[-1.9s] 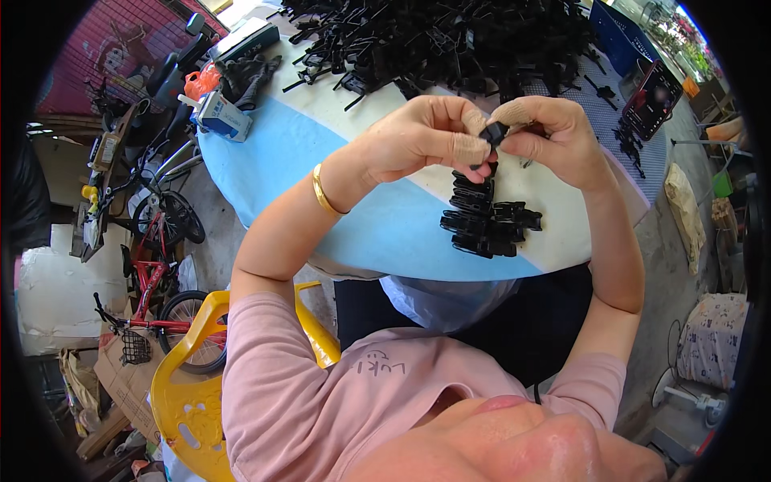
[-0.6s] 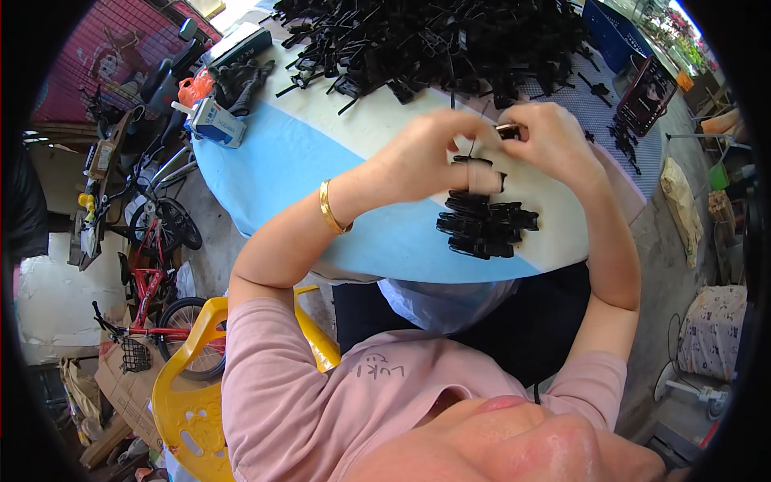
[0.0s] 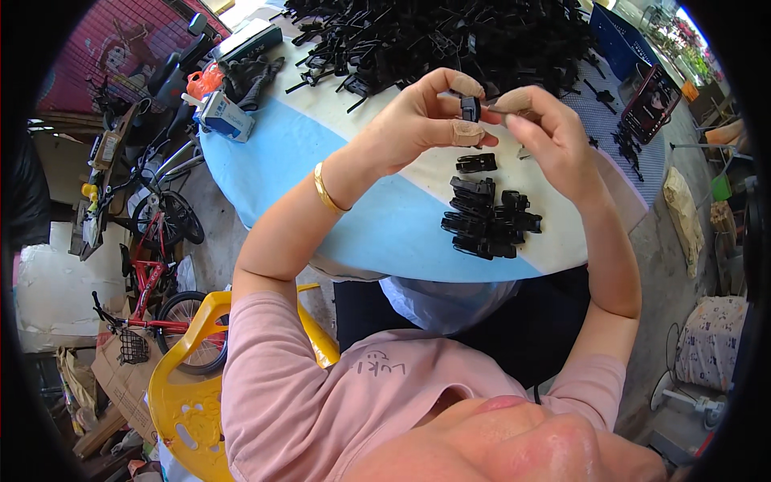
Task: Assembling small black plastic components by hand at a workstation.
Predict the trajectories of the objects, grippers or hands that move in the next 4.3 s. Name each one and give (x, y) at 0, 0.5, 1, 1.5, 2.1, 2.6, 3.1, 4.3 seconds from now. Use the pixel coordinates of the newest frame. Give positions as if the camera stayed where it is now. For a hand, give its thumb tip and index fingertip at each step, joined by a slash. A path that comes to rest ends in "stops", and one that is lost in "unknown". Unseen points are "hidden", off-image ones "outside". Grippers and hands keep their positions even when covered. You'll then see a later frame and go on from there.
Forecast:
thin metal trimming blade: (508, 125) (515, 163) (527, 160) (529, 153) (521, 166) (525, 172) (534, 120) (521, 177)
small black plastic part: (470, 108) (465, 105) (471, 109) (513, 132) (479, 105) (475, 123) hidden hidden
small black plastic part: hidden hidden hidden hidden hidden hidden (524, 129) (465, 112)
left hand: (476, 130)/(484, 94) (479, 128)/(479, 99) (483, 133)/(473, 77) (471, 160)/(494, 112) (479, 124)/(473, 100) (486, 136)/(486, 114) (494, 147)/(496, 123) (474, 125)/(477, 98)
right hand: (505, 120)/(497, 107) (490, 116)/(478, 121) (489, 117)/(484, 108) (528, 131)/(511, 108) (502, 119)/(491, 119) (503, 125)/(497, 131) (542, 142)/(534, 120) (490, 119)/(477, 119)

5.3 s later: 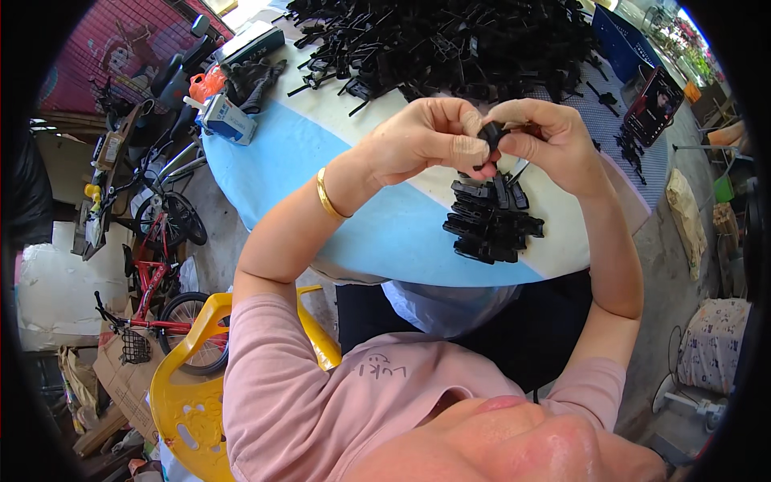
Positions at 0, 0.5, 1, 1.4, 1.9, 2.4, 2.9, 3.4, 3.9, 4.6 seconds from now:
thin metal trimming blade: (524, 164) (520, 173) (533, 166) (514, 94) (513, 111) (510, 135) (514, 169) (502, 115) (522, 163) (521, 172)
small black plastic part: (490, 136) (480, 112) (471, 118) (494, 186) hidden hidden hidden hidden hidden hidden
small black plastic part: hidden hidden hidden hidden (479, 114) (464, 99) (465, 106) (478, 122) (497, 144) (475, 114)
left hand: (480, 146)/(482, 136) (487, 133)/(481, 108) (484, 134)/(481, 106) (499, 208)/(511, 177) (468, 106)/(481, 89) (477, 118)/(474, 86) (476, 126)/(472, 95) (486, 141)/(475, 75) (476, 172)/(492, 136) (482, 131)/(482, 106)
right hand: (505, 135)/(491, 108) (498, 119)/(494, 127) (504, 114)/(500, 115) (503, 105)/(521, 94) (501, 127)/(492, 105) (500, 107)/(489, 106) (489, 116)/(475, 117) (486, 131)/(485, 113) (512, 149)/(501, 122) (497, 123)/(493, 128)

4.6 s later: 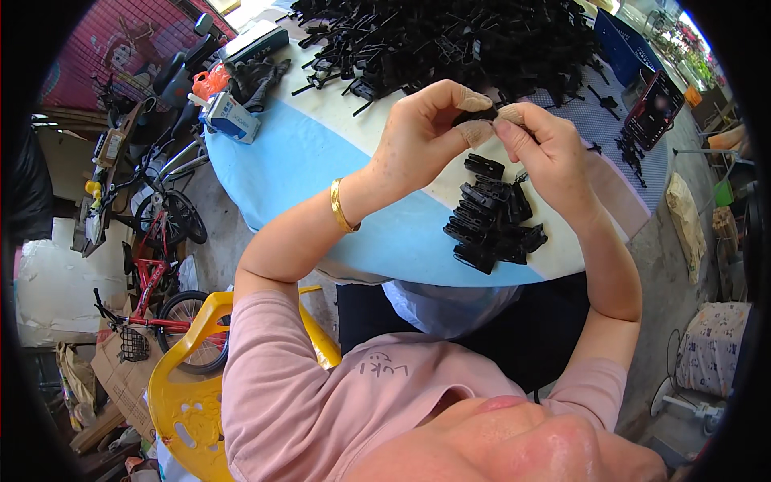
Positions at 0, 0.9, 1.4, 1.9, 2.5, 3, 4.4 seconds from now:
thin metal trimming blade: (523, 174) (520, 113) (524, 133) (529, 162) (519, 173) (526, 126) (519, 174)
small black plastic part: hidden (509, 116) (494, 124) (478, 110) (467, 112) (468, 105) (472, 106)
left hand: (485, 132)/(486, 108) (499, 190)/(509, 166) (474, 125)/(495, 101) (484, 129)/(476, 90) (480, 126)/(471, 104) (457, 87)/(473, 78) (485, 129)/(483, 95)
right hand: (500, 125)/(496, 130) (526, 123)/(521, 105) (504, 133)/(489, 113) (507, 117)/(501, 111) (498, 121)/(486, 125) (494, 135)/(507, 123) (497, 118)/(479, 114)

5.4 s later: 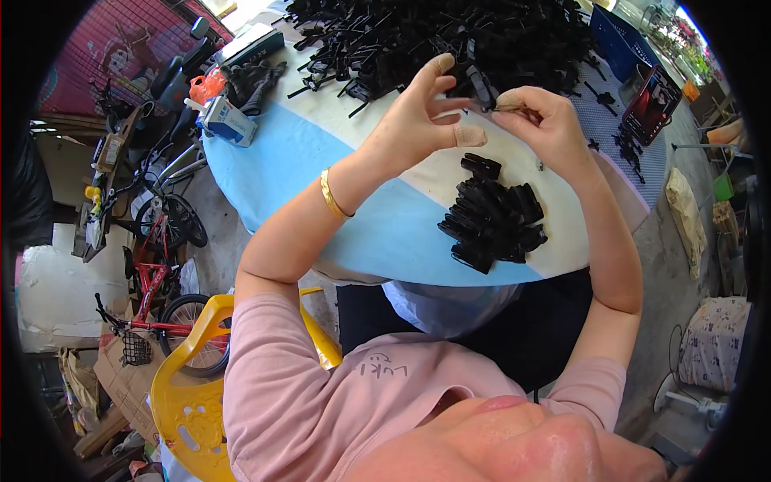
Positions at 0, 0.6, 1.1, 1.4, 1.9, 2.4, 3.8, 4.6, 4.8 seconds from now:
thin metal trimming blade: (525, 116) (511, 167) (510, 170) (508, 106) (531, 159) (521, 169) (520, 169) (512, 170) (515, 174)
small black plastic part: (481, 89) (461, 99) (461, 110) (467, 108) (498, 139) (478, 106) hidden hidden hidden
small black plastic part: hidden hidden hidden hidden hidden hidden (480, 98) (465, 102) (461, 107)
left hand: (479, 131)/(461, 73) (475, 116)/(468, 86) (475, 122)/(468, 100) (477, 127)/(462, 72) (472, 169)/(492, 123) (481, 127)/(470, 108) (490, 148)/(479, 75) (477, 121)/(476, 88) (475, 124)/(473, 95)
right hand: (501, 120)/(504, 111) (492, 109)/(473, 101) (486, 117)/(472, 115) (487, 119)/(483, 103) (515, 139)/(499, 113) (502, 121)/(495, 122) (496, 130)/(495, 121) (492, 116)/(477, 113) (490, 119)/(476, 118)

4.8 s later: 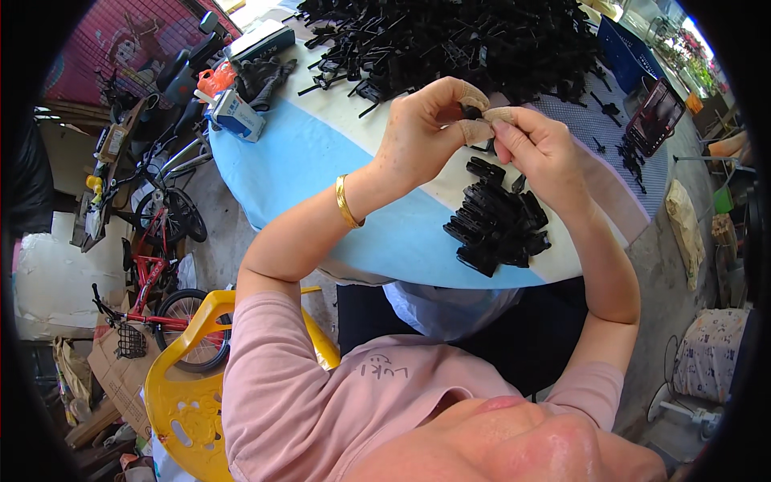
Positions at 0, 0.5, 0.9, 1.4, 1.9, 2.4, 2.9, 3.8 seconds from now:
thin metal trimming blade: (520, 180) (514, 116) (539, 169) (532, 173) (530, 177) (523, 134) (529, 165) (523, 180)
small black plastic part: (471, 112) (485, 119) (508, 143) (489, 114) (478, 124) hidden hidden hidden
small black plastic part: hidden hidden hidden hidden hidden (492, 115) (489, 96) (481, 114)
left hand: (484, 129)/(482, 101) (495, 145)/(485, 72) (483, 156)/(496, 132) (488, 130)/(484, 108) (490, 132)/(484, 117) (494, 169)/(490, 137) (466, 107)/(488, 60) (491, 134)/(488, 96)
right hand: (499, 125)/(485, 124) (496, 129)/(494, 114) (524, 133)/(510, 111) (514, 125)/(504, 125) (506, 131)/(499, 131) (525, 141)/(521, 131) (502, 138)/(500, 128) (502, 126)/(494, 134)

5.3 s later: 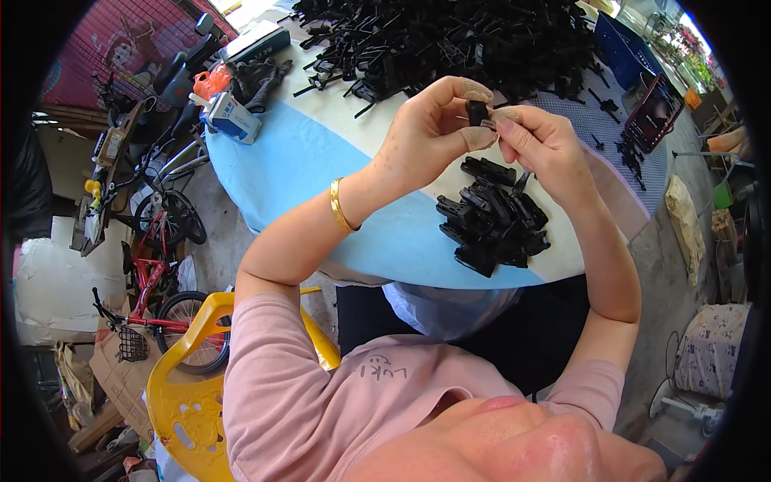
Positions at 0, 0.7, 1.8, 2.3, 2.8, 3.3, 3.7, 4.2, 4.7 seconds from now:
thin metal trimming blade: (524, 177) (537, 81) hidden (524, 174) (518, 177) (519, 161) (527, 171) (530, 171) (521, 181)
small black plastic part: (477, 113) (498, 192) hidden hidden hidden hidden hidden hidden hidden
small black plastic part: hidden (522, 90) (482, 126) (471, 107) (465, 114) (484, 120) (507, 155) (486, 114) (471, 124)
left hand: (486, 136)/(487, 100) (505, 210)/(525, 166) (473, 124)/(485, 97) (482, 132)/(483, 93) (481, 131)/(474, 104) (479, 140)/(483, 65) (473, 170)/(507, 142) (488, 134)/(474, 110) (480, 132)/(478, 116)
right hand: (500, 122)/(486, 124) (533, 96)/(535, 78) (508, 126)/(497, 105) (495, 116)/(483, 118) (494, 116)/(481, 122) (498, 125)/(493, 110) (527, 141)/(510, 128) (513, 126)/(502, 123) (497, 128)/(489, 133)

